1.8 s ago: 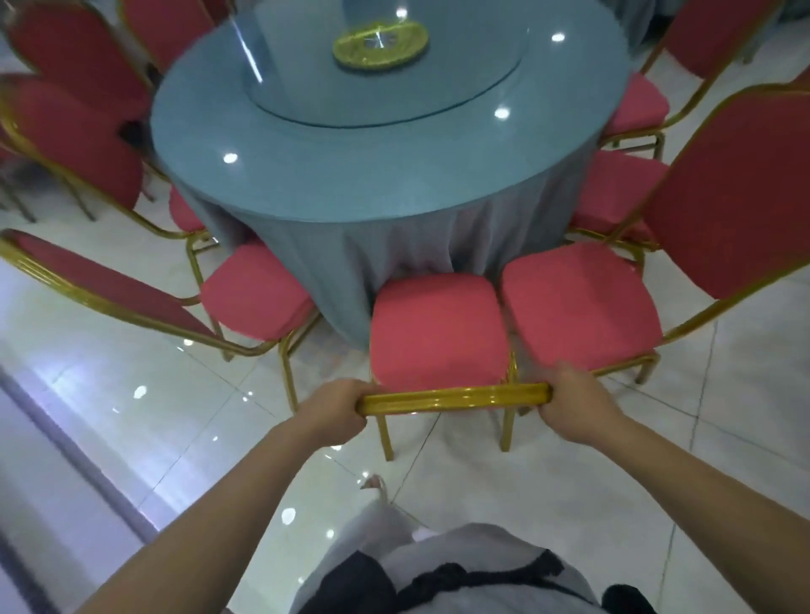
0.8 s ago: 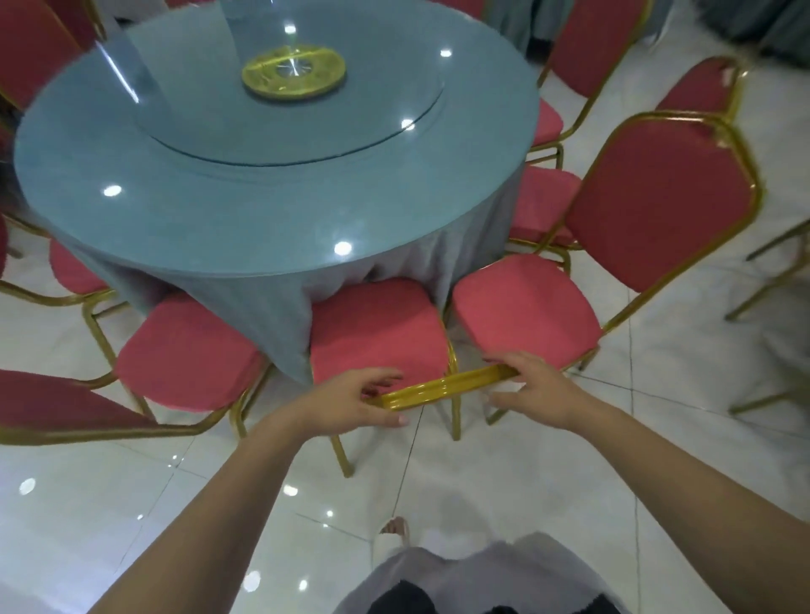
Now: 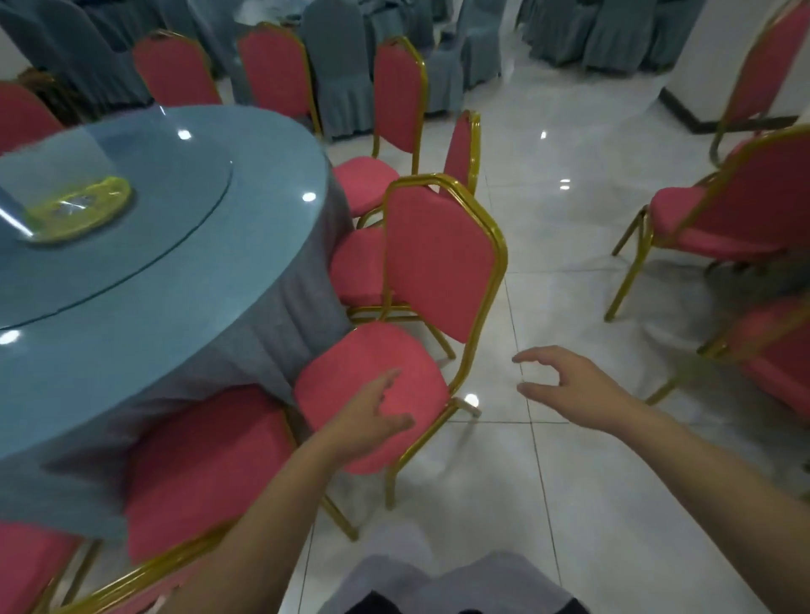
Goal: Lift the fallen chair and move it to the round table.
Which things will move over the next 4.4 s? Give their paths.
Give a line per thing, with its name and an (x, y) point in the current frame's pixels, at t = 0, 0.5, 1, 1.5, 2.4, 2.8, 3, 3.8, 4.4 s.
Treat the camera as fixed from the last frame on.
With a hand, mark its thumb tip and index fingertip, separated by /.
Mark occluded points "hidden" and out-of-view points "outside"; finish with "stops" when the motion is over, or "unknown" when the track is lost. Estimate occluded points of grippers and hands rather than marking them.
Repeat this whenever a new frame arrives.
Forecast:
red chair with gold frame: (418, 323) (418, 323) (414, 337) (410, 365) (397, 314) (395, 331) (396, 353) (382, 354) (374, 375)
left hand: (412, 419)/(398, 366) (500, 247)/(457, 239) (508, 217)/(453, 224) (521, 252)/(484, 237) (491, 247)/(482, 243) (474, 284)/(467, 275) (468, 317)/(461, 304) (423, 326)/(422, 309) (499, 180)/(461, 185)
right hand: (513, 384)/(509, 360) (516, 223)/(504, 212) (466, 185)/(426, 179) (461, 203)/(450, 212) (501, 193)/(501, 191) (491, 213)/(487, 222) (491, 235)/(477, 246) (469, 247)/(464, 258) (501, 186)/(474, 181)

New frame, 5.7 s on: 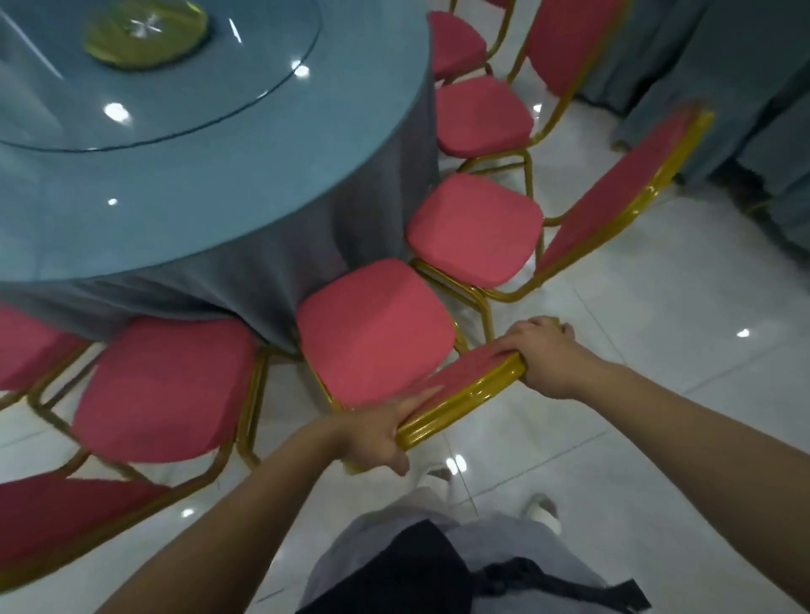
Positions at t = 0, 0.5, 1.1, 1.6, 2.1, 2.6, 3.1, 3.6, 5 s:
red chair with gold frame: (399, 354) (394, 353) (376, 333) stops
red chair with gold frame: (525, 228) (525, 228) (525, 228) (525, 228) (510, 220) (507, 229) (511, 230) (489, 210) (503, 189)
left hand: (412, 472)/(446, 386) (406, 445)/(427, 400) (423, 422)/(427, 399) (607, 288)/(590, 263) (663, 222)/(621, 185) (650, 202)/(628, 169) (661, 203)/(647, 178) (621, 177)/(612, 168) (685, 9)/outside
right hand: (513, 363)/(487, 363) (529, 347)/(505, 361) (512, 325)/(497, 325) (699, 273)/(679, 238) (735, 166)/(732, 118) (685, 131)/(664, 134) (688, 119)/(675, 130) (639, 110)/(633, 111) outside

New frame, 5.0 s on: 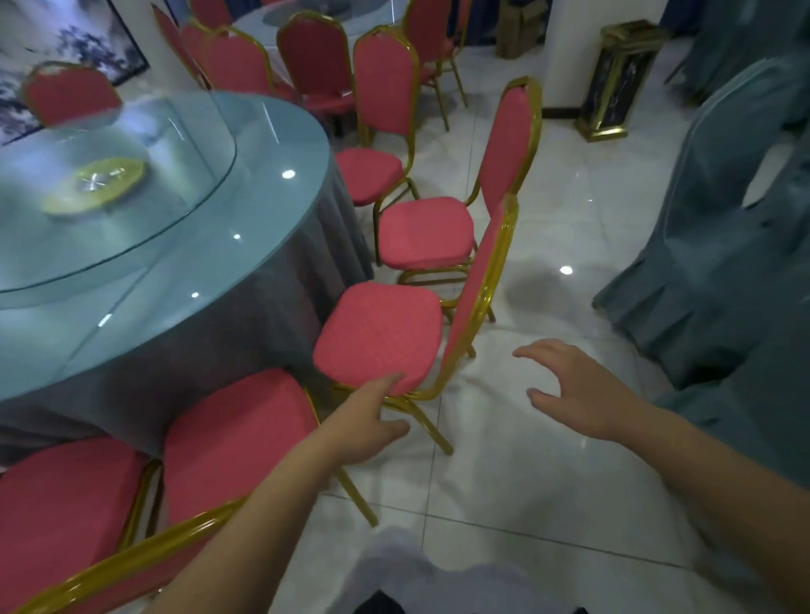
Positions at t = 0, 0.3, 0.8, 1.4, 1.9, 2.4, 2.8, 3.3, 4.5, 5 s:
red chair with gold frame: (418, 329) (418, 329) (418, 325) (410, 324) (405, 303) (398, 319) (402, 325) (395, 318) (400, 329) (400, 329)
red chair with gold frame: (462, 213) (462, 213) (462, 213) (462, 213) (462, 213) (462, 213) (462, 213) (462, 213) (462, 213) (463, 192)
left hand: (408, 424)/(402, 370) (488, 340)/(459, 296) (508, 283)/(480, 261) (485, 299)/(482, 285) (470, 274)/(472, 270) (460, 291)/(462, 282) (468, 298)/(464, 284) (480, 254)/(472, 244) (519, 134)/(500, 135) (550, 120)/(523, 122)
right hand: (524, 393)/(512, 354) (528, 302)/(515, 257) (519, 241)/(489, 214) (511, 213)/(505, 221) (499, 199)/(492, 208) (484, 214)/(480, 221) (495, 214)/(493, 221) (506, 195)/(489, 198) (513, 113)/(500, 116) (543, 71)/(523, 91)

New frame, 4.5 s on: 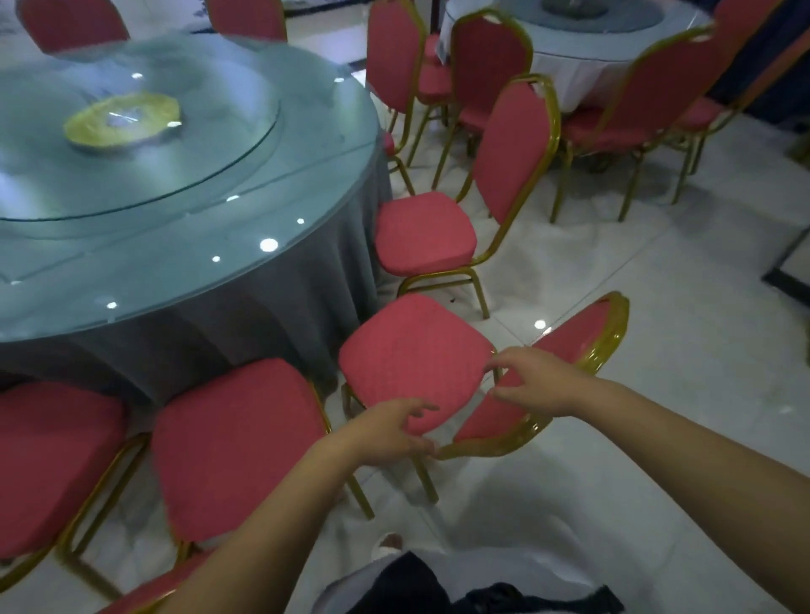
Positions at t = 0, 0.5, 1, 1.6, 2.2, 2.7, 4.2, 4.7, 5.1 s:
red chair with gold frame: (228, 475) (228, 475) (228, 475) (228, 475) (228, 475) (228, 475) (228, 475) (240, 466) (251, 448)
red chair with gold frame: (456, 377) (445, 370) (453, 379) (433, 326) (423, 294) (420, 326) (405, 317) stops
left hand: (438, 447)/(438, 403) (567, 434)/(537, 388) (575, 431)/(568, 394) (515, 345)/(523, 335) (495, 296)/(508, 286) (520, 332)/(532, 325) (168, 599)/outside (119, 608)/outside (104, 569)/(31, 606)
right hand: (484, 390)/(477, 367) (623, 347)/(581, 339) (614, 330)/(610, 330) (572, 262)/(577, 263) (550, 215)/(544, 221) (559, 234)/(552, 242) (412, 517)/(354, 452) (317, 518)/(300, 529) (290, 522)/(288, 511)

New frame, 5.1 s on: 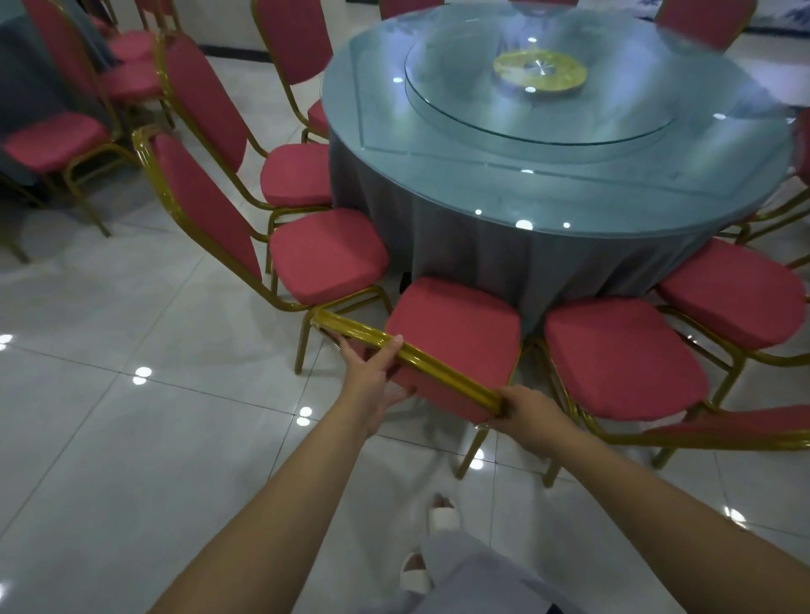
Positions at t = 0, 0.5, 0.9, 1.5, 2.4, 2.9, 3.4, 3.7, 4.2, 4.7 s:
red chair with gold frame: (281, 247) (281, 247) (278, 246) (291, 233) (313, 220) stops
left hand: (401, 339)/(353, 324) (230, 239)/(216, 258) (165, 156)/(157, 171) (198, 163)/(190, 151) (370, 296)/(390, 286) (653, 454)/(686, 450) outside outside outside outside
right hand: (483, 421)/(485, 414) (350, 282)/(359, 269) (189, 235)/(216, 215) (206, 215)/(216, 198) (412, 310)/(422, 295) (730, 509)/(741, 490) outside outside outside outside

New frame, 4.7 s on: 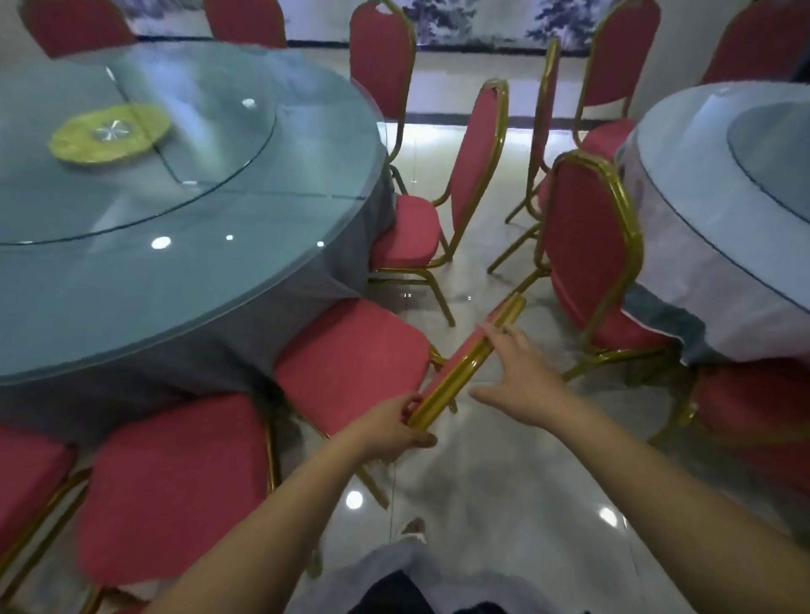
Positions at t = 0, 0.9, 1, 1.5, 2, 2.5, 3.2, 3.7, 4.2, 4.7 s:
red chair with gold frame: (386, 373) (413, 363) (400, 354) (379, 355) (376, 353) (374, 350) (363, 355) stops
red chair with gold frame: (443, 209) (443, 209) (443, 209) (443, 209) (443, 209) (443, 209) (443, 209) (461, 171) (459, 167) (494, 160)
left hand: (439, 438)/(425, 397) (486, 409)/(486, 366) (471, 396)/(472, 366) (434, 403)/(450, 385) (438, 396)/(442, 368) (467, 373)/(446, 355) (508, 241)/(494, 232) (512, 159)/(485, 152) (502, 166)/(481, 147) (540, 176)/(513, 155)
right hand: (466, 388)/(479, 319) (537, 312)/(510, 320) (521, 304)/(494, 310) (499, 308)/(502, 313) (494, 306)/(470, 307) (509, 314)/(467, 287) (534, 192)/(527, 189) (511, 105)/(522, 114) (490, 113)/(492, 103) (527, 124)/(526, 112)

